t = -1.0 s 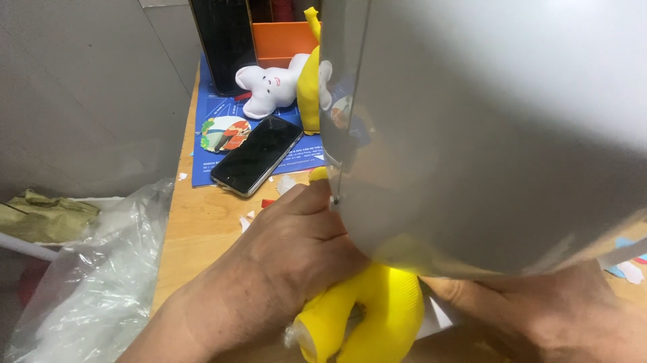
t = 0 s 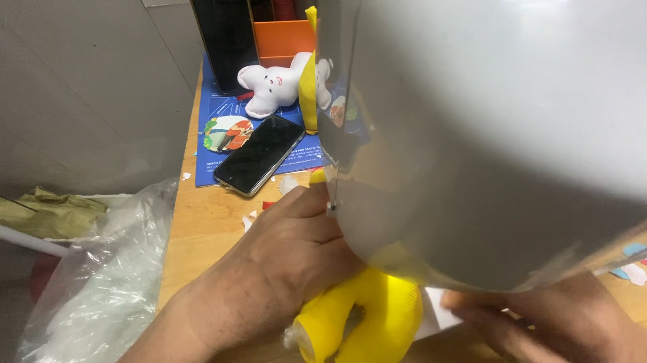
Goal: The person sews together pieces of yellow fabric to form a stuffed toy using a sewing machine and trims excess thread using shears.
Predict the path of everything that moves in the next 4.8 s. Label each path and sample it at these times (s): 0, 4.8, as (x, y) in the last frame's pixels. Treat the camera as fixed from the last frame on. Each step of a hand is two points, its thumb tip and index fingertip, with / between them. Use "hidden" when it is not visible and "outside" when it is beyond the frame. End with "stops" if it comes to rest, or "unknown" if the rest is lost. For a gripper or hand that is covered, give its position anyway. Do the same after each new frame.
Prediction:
left hand: (372, 248)/(380, 251) (373, 268)/(399, 267)
right hand: (474, 319)/(459, 295) (472, 273)/(544, 299)

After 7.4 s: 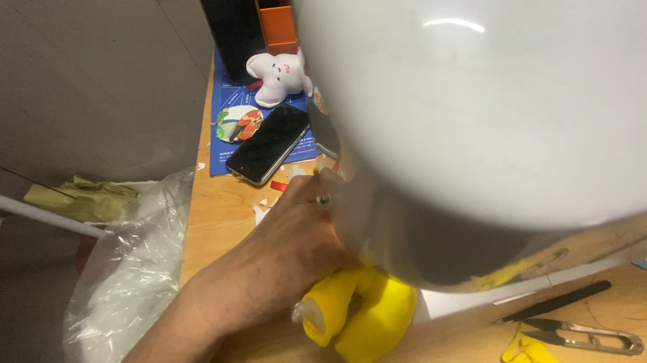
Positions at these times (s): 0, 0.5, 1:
left hand: (363, 260)/(392, 269) (341, 304)/(363, 277) (357, 315)/(373, 272)

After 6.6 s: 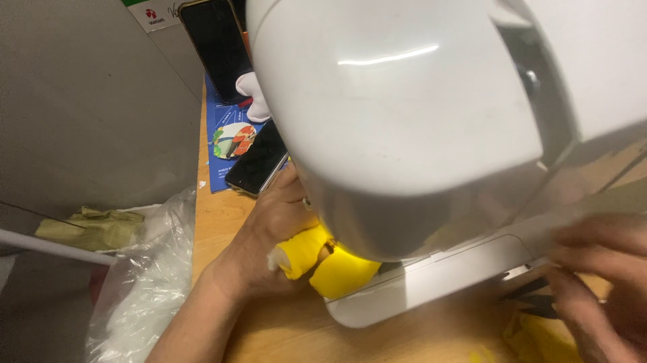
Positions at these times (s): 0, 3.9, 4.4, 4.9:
yellow stuffed toy: (330, 259) outside outside outside
left hand: (339, 248)/(348, 225) outside outside outside

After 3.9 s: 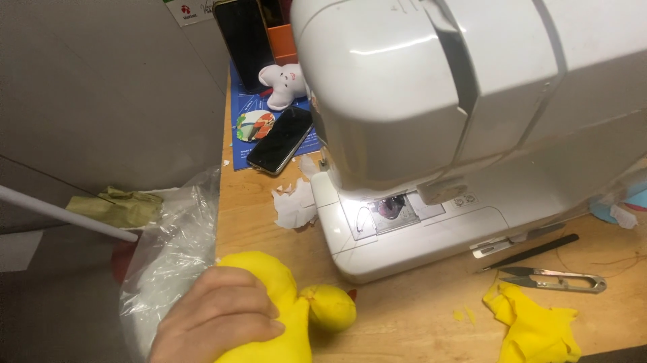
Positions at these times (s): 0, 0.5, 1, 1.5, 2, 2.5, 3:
yellow stuffed toy: (278, 315) (254, 324) (296, 342) outside outside outside outside
metal thread snips: (553, 280) (553, 280) (553, 280) (534, 269) (378, 338) (341, 307) (440, 304)
left hand: (272, 357)/(281, 329) outside/(251, 356) (292, 362)/(309, 339) outside/(319, 354) outside outside outside

